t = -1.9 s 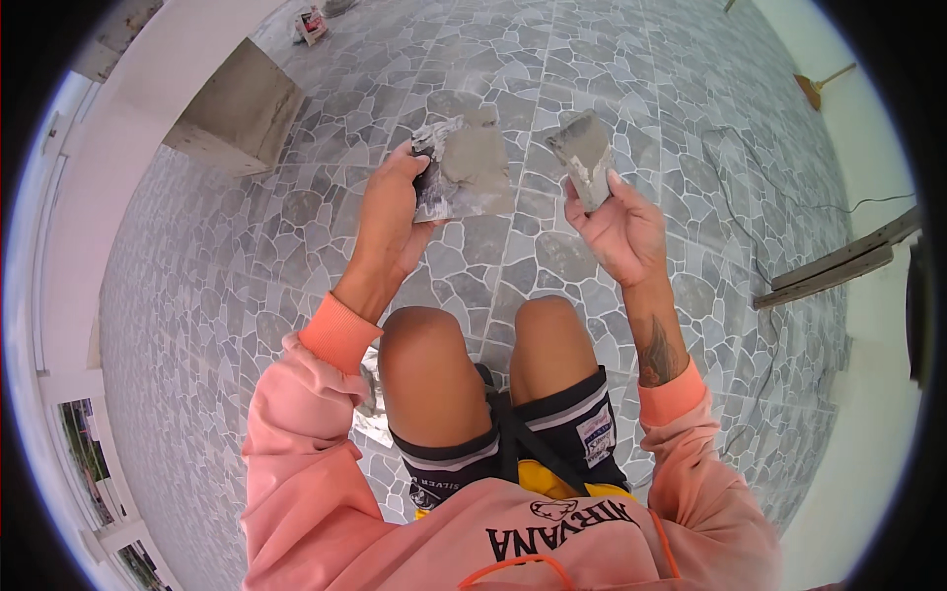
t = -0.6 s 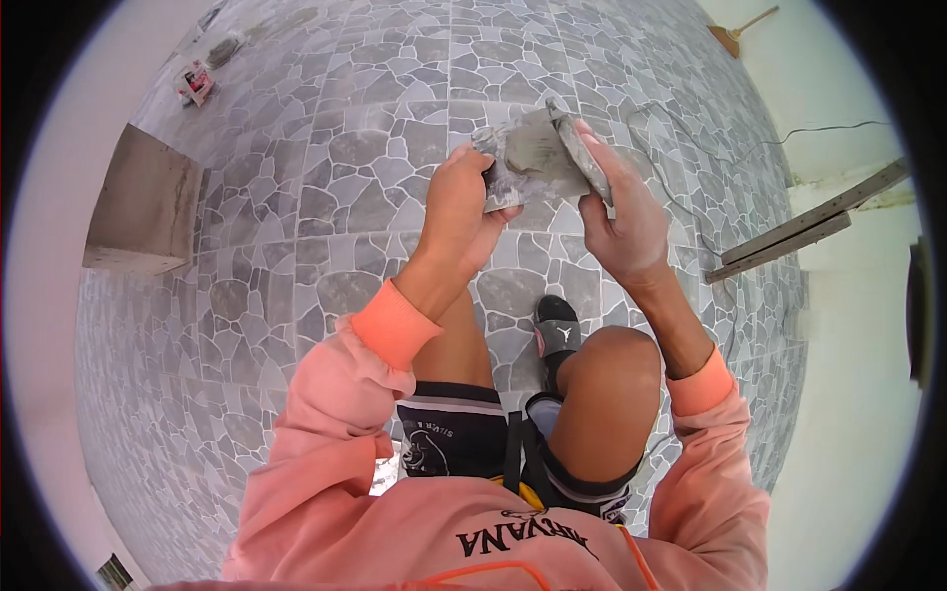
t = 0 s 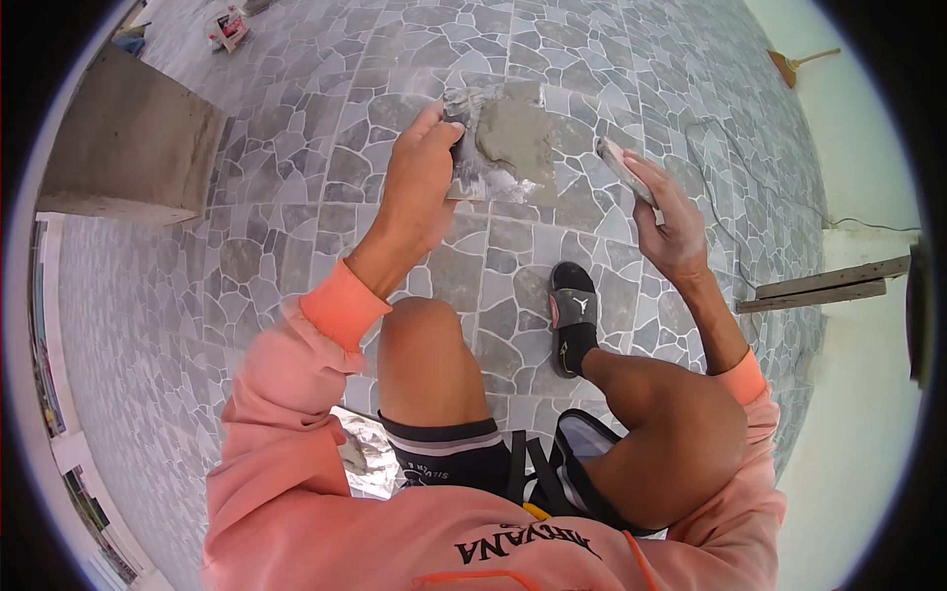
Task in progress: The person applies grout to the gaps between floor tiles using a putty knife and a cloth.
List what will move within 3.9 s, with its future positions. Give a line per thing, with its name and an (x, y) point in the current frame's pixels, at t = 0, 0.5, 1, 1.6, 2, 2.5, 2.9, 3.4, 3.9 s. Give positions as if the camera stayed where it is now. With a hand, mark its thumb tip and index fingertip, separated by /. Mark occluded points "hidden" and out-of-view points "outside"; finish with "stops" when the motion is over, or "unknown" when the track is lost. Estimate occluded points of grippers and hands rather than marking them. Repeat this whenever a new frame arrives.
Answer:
wide metal putty knife with black grip: (500, 143) (454, 154) (446, 168) (432, 212) (462, 220) (457, 217) (452, 216) (447, 215) (444, 213)
pink plastic grout spreader: (624, 170) (513, 146) (489, 148) (535, 91) (517, 82) (515, 83) (511, 98) (519, 117) (538, 124)
left hand: (458, 127)/(476, 107) (425, 135)/(426, 120) (418, 161)/(413, 148) (407, 220)/(399, 204) (438, 223)/(431, 207) (431, 219)/(425, 204) (427, 219)/(420, 204) (420, 220)/(408, 207) (418, 223)/(406, 206)
right hand: (645, 205)/(630, 161) (551, 159)/(523, 143) (522, 141)/(493, 141) (547, 91)/(534, 86) (536, 80)/(516, 78) (536, 77)/(513, 80) (536, 94)/(511, 96) (544, 113)/(517, 113) (558, 112)/(531, 112)

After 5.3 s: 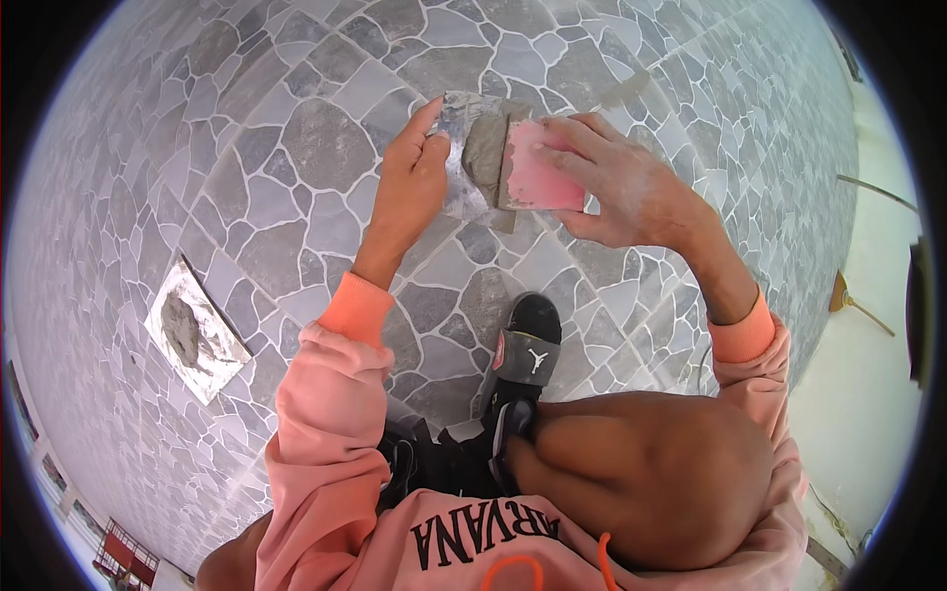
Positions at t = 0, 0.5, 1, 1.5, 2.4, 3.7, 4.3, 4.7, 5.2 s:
wide metal putty knife with black grip: (476, 158) (458, 154) (449, 167) (452, 164) (445, 148) (453, 159) (429, 143) (432, 139) (424, 141)
pink plastic grout spreader: (542, 164) (628, 126) (634, 96) (611, 119) (567, 144) (508, 144) (564, 162) (543, 174) (560, 167)
left hand: (441, 139)/(443, 107) (418, 139)/(421, 112) (409, 152)/(410, 125) (409, 147)/(410, 121) (399, 138)/(401, 111) (418, 140)/(416, 114) (392, 134)/(393, 104) (393, 129)/(394, 102) (386, 129)/(388, 100)
right hand: (578, 205)/(549, 155) (635, 144)/(634, 121) (640, 112)/(638, 87) (617, 138)/(612, 110) (576, 167)/(570, 138) (547, 177)/(507, 141) (574, 188)/(562, 154) (545, 202)/(539, 177) (560, 188)/(555, 164)

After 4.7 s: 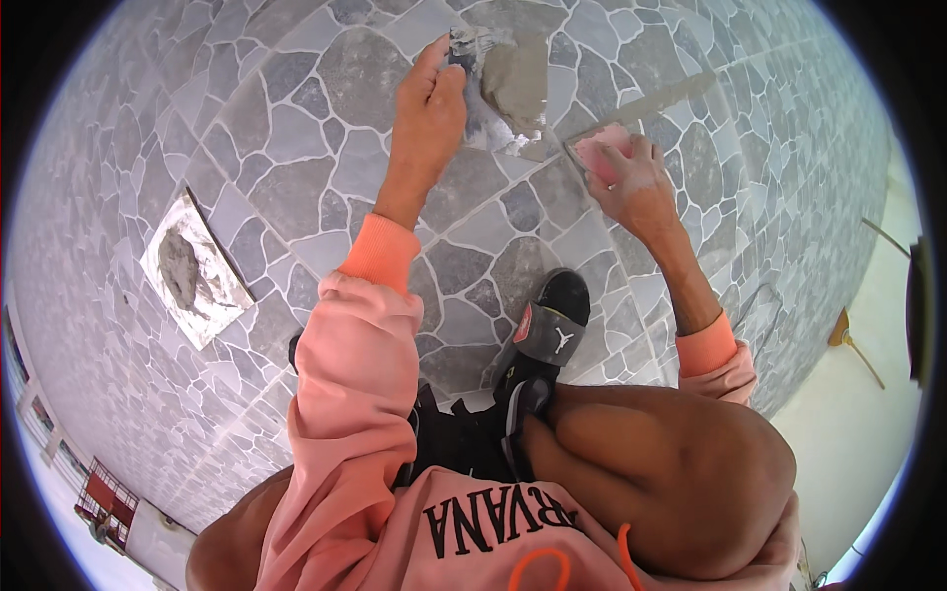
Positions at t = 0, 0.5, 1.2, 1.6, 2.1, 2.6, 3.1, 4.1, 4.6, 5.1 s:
wide metal putty knife with black grip: (499, 90) (490, 91) (498, 88) (482, 92) (490, 105) (476, 104) (492, 79) (459, 69) (450, 93) (553, 79)
pink plastic grout spreader: (601, 151) (619, 147) (590, 155) (613, 141) (726, 86) (726, 85) (708, 83) (564, 154) (602, 149) (694, 111)
left hand: (459, 71)/(460, 43) (451, 70)/(454, 40) (454, 66)/(461, 34) (445, 74)/(445, 46) (447, 86)/(445, 62) (431, 85)/(426, 63) (451, 57)/(450, 37) (412, 55)/(410, 31) (404, 85)/(401, 60) (492, 59)/(520, 36)
right hand: (598, 180)/(597, 152) (615, 169)/(615, 143) (587, 178)/(591, 156) (629, 158)/(632, 139) (729, 92)/(732, 93) (727, 82)/(731, 80) (713, 84)/(716, 74) (580, 168)/(577, 150) (620, 151)/(602, 141) (680, 147)/(688, 86)

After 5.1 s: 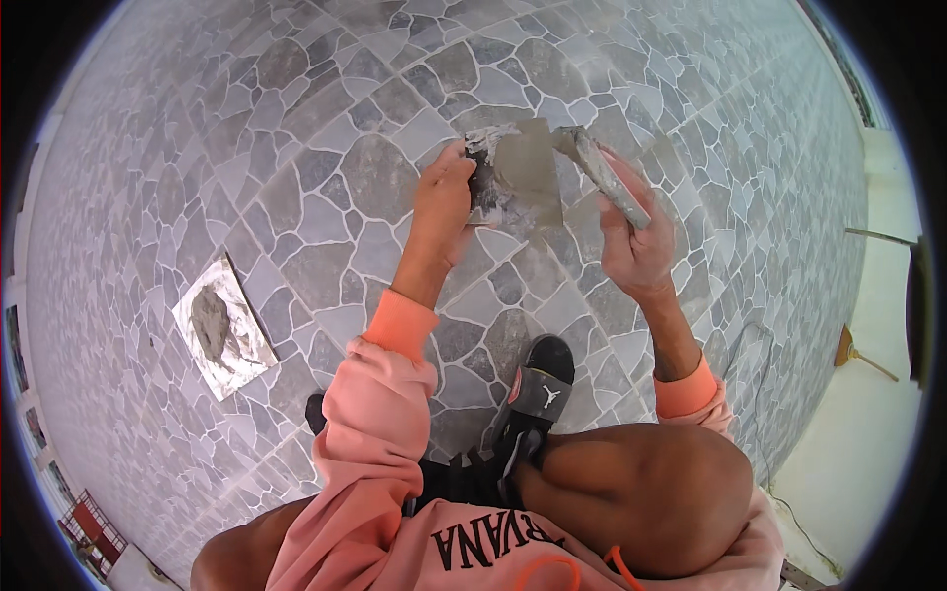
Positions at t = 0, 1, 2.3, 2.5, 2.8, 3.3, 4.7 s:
wide metal putty knife with black grip: (512, 174) (530, 165) (490, 143) (484, 144) (488, 152) (492, 145) (309, 85)
pink plastic grout spreader: (608, 177) (595, 190) (611, 159) (611, 157) (611, 165) (612, 179) outside
left hand: (466, 164)/(487, 143) (496, 159)/(489, 127) (444, 142)/(441, 109) (442, 141)/(443, 108) (443, 145)/(447, 113) (446, 144)/(449, 110) (258, 93)/(276, 61)
right hand: (605, 208)/(597, 160) (621, 216)/(602, 176) (627, 190)/(619, 157) (630, 184)/(618, 151) (640, 192)/(622, 155) (636, 201)/(621, 167) outside

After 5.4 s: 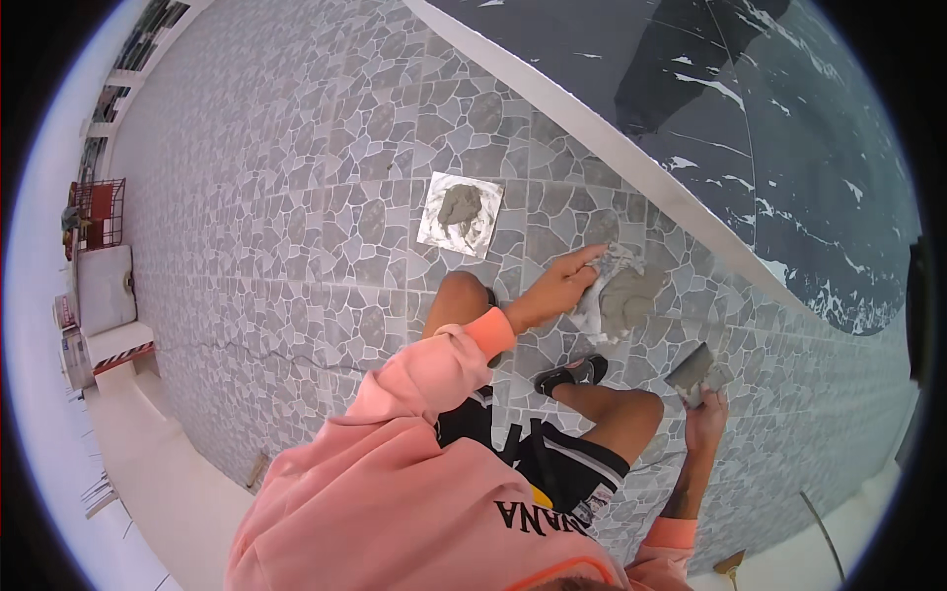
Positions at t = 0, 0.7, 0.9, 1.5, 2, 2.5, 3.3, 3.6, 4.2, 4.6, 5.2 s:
wide metal putty knife with black grip: (618, 297) (287, 399) (240, 414) (148, 354) (101, 261) (119, 123) outside outside outside outside outside
pink plastic grout spreader: (697, 375) (689, 406) (657, 394) (576, 375) (410, 169) (372, 156) (306, 219) (343, 53) outside outside (521, 28)
left hand: (594, 271)/(607, 250) (242, 401)/(251, 356) (211, 421)/(215, 385) (135, 369)/(141, 344) (88, 273)/(97, 254) (106, 129)/(119, 114) outside outside outside outside outside
right hand: (705, 385)/(705, 368) (718, 413)/(711, 400) (685, 394)/(679, 378) (595, 372)/(594, 364) (416, 158)/(425, 162) (379, 147)/(391, 150) (305, 203)/(319, 209) (346, 46)/(361, 55) outside outside (520, 24)/(529, 29)

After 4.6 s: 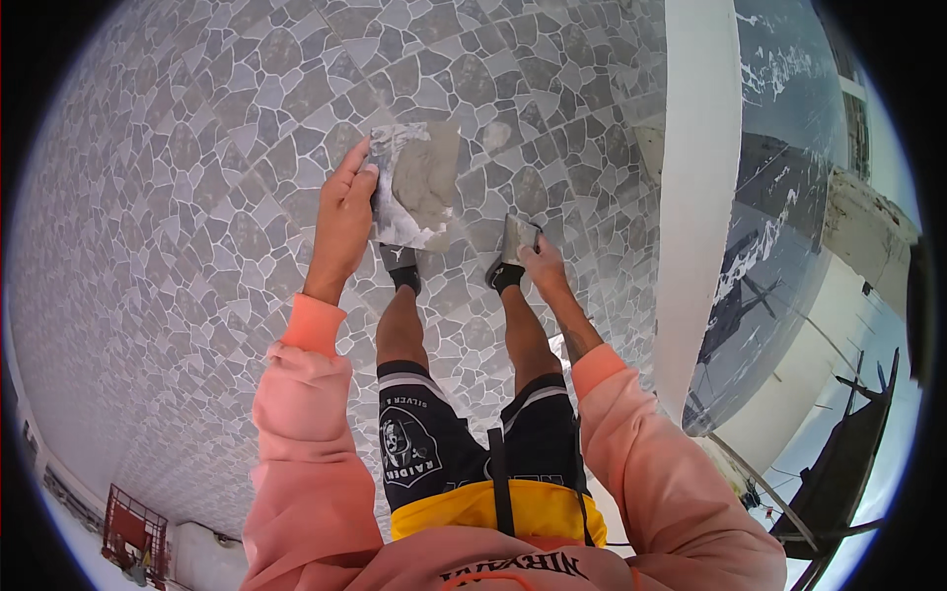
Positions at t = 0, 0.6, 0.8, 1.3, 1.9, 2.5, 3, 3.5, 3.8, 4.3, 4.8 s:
wide metal putty knife with black grip: (414, 185) (487, 135) (493, 131) (522, 96) (540, 127) (569, 147) (566, 154) (567, 160) (567, 162) (567, 167) (562, 169)
pink plastic grout spreader: (519, 241) (549, 161) (575, 155) (603, 174) (599, 159) (608, 179) (601, 170) (598, 172) (602, 174) stops
left hand: (369, 171)/(374, 146) (472, 120)/(479, 110) (484, 113)/(491, 105) (539, 79)/(543, 73) (534, 111)/(538, 103) (565, 128)/(570, 124) (567, 139)/(572, 137) (567, 145)/(571, 145) (567, 146)/(572, 147) (565, 152)/(569, 157) (557, 155)/(562, 163)
right hand: (522, 246)/(521, 235) (554, 163)/(557, 159) (579, 161)/(579, 156) (612, 180)/(608, 172) (606, 166)/(603, 158) (614, 188)/(616, 180) (611, 182)/(609, 170) stops

